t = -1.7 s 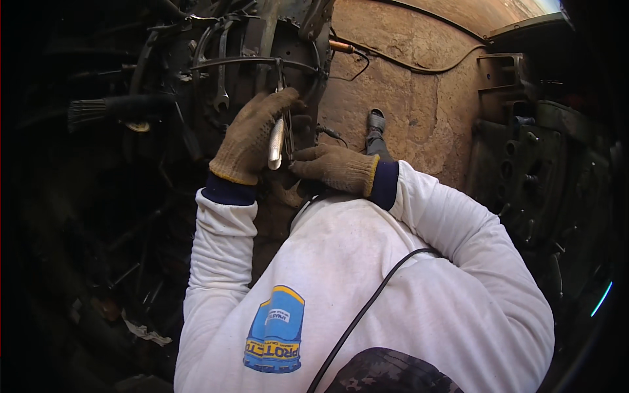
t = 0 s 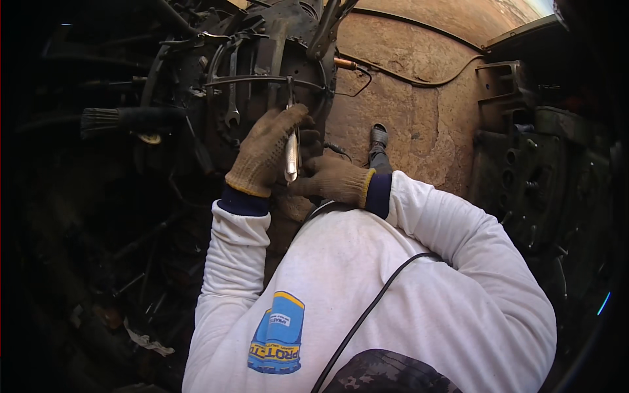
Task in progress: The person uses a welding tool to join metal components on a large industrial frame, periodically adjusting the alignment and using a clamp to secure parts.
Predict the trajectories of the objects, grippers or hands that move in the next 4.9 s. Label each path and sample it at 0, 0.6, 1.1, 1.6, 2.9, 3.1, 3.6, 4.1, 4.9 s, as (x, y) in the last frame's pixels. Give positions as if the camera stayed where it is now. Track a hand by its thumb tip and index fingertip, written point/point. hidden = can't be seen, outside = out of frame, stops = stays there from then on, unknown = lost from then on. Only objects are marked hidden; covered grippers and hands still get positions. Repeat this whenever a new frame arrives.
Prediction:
silver locking pliers: (292, 133) (296, 132) (296, 129) (286, 125) (291, 124) (292, 124) (294, 124) (295, 128) (283, 153)
left hand: (295, 122)/(306, 113) (305, 134)/(309, 108) (294, 122)/(291, 111) (259, 83)/(268, 70) (264, 79)/(269, 70) (266, 79)/(269, 71) (288, 90)/(282, 78) (313, 126)/(287, 110) (297, 155)/(306, 138)
right hand: (291, 193)/(298, 187) (303, 162)/(284, 165) (282, 152)/(274, 149) (272, 163)/(272, 152) (270, 170)/(271, 152) (269, 169)/(271, 151) (269, 163)/(280, 155) (288, 185)/(281, 155) (312, 181)/(313, 151)

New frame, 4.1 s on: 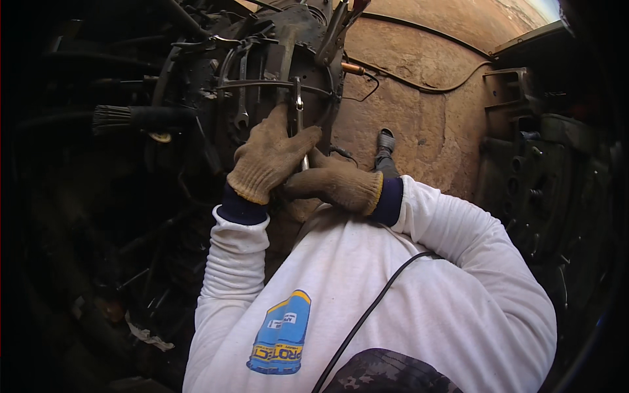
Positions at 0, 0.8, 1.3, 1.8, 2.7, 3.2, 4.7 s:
silver locking pliers: (301, 133) (289, 156) (257, 145) (258, 146) (302, 136) (311, 149) (297, 129)
left hand: (318, 131)/(294, 115) (302, 159)/(311, 143) (232, 137)/(258, 108) (228, 144)/(259, 109) (317, 137)/(312, 109) (265, 90)/(263, 75) (269, 85)/(269, 76)
right hand: (293, 188)/(288, 158) (316, 185)/(318, 155) (335, 149)/(334, 130) (326, 151)/(329, 149) (301, 195)/(317, 119) (311, 163)/(298, 172) (280, 151)/(278, 153)

